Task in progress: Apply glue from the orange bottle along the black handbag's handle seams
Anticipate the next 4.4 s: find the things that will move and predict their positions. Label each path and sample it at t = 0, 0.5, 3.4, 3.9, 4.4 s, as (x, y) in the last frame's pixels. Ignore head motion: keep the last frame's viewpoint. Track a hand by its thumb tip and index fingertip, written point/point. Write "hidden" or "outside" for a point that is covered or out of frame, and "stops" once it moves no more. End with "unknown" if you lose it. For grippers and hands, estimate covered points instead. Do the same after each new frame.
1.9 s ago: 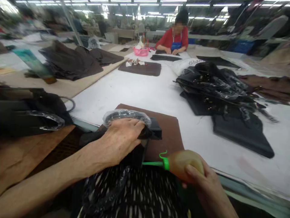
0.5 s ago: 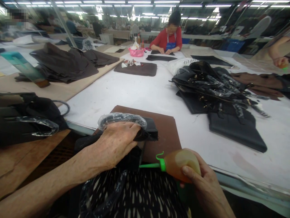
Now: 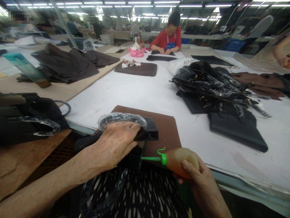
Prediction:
orange glue bottle with green nozzle: (180, 162) (181, 161) (208, 76) (176, 74) (167, 78)
black handbag with plastic-wrapped handles: (119, 153) (119, 151) hidden (132, 124) (114, 121)
right hand: (182, 158)/(178, 154) (183, 158)/(184, 150) (227, 64)/(199, 71) (195, 60)/(178, 67) (183, 61)/(168, 70)

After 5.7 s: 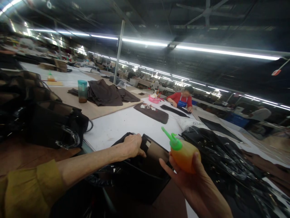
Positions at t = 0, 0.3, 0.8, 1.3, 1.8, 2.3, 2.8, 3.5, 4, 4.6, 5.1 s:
orange glue bottle with green nozzle: (184, 154) (183, 154) (189, 154) (220, 197) (208, 207) (203, 208) (200, 202) (201, 194) (198, 186) (194, 192) (188, 202)
black handbag with plastic-wrapped handles: (140, 170) (143, 170) (143, 167) (114, 183) (106, 205) (103, 207) (102, 208) (122, 183) (126, 178) (127, 176) (127, 176)
left hand: (146, 158)/(139, 140) (146, 152)/(139, 148) (145, 142)/(147, 144) (144, 151)/(144, 152) (141, 171)/(139, 171) (139, 173)/(139, 173) (139, 174)/(138, 174) (146, 158)/(146, 161) (148, 154)/(148, 157) (149, 155)/(148, 155) (148, 155)/(148, 155)
right hand: (197, 152)/(183, 145) (197, 150)/(183, 145) (203, 150)/(189, 145) (224, 198)/(217, 186) (207, 210)/(217, 193) (204, 217)/(213, 196) (201, 210)/(209, 192) (201, 199)/(208, 182) (199, 192)/(206, 177) (193, 197)/(201, 182) (188, 207)/(195, 190)

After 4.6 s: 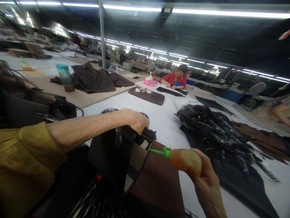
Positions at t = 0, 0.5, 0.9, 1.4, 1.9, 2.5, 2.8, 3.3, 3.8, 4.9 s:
orange glue bottle with green nozzle: (184, 160) (179, 169) (174, 174) (169, 180) (173, 180) (170, 167) (167, 164) (165, 163) (165, 169) (167, 177)
black handbag with plastic-wrapped handles: (119, 154) (120, 155) (120, 154) (121, 153) (123, 152) (114, 152) (111, 159) (111, 165) (109, 169) (102, 185)
left hand: (140, 134)/(141, 134) (140, 134)/(140, 134) (139, 135)/(140, 136) (139, 136)/(140, 137) (139, 134)/(140, 135) (134, 137)/(138, 135) (128, 143)/(136, 138) (128, 148)/(134, 143) (126, 154)/(133, 145) (120, 171)/(130, 159)
right hand: (183, 165)/(191, 152) (178, 172)/(185, 159) (173, 178)/(180, 165) (168, 185)/(174, 170) (175, 180)/(177, 169) (171, 168)/(174, 159) (168, 165)/(173, 155) (166, 164)/(170, 155) (166, 171)/(170, 160) (167, 175)/(169, 167)

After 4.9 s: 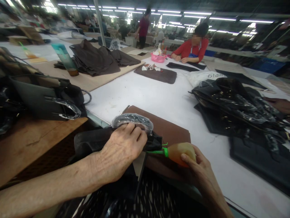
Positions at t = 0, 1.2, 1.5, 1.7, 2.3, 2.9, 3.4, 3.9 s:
orange glue bottle with green nozzle: (181, 154) (179, 175) (182, 181) (182, 189) (181, 187) (184, 192) (184, 196) (189, 200)
right hand: (182, 153)/(183, 145) (182, 174)/(178, 162) (184, 182)/(180, 166) (186, 189)/(181, 170) (184, 188)/(182, 171) (188, 191)/(181, 179) (188, 192)/(182, 183) (193, 201)/(194, 182)

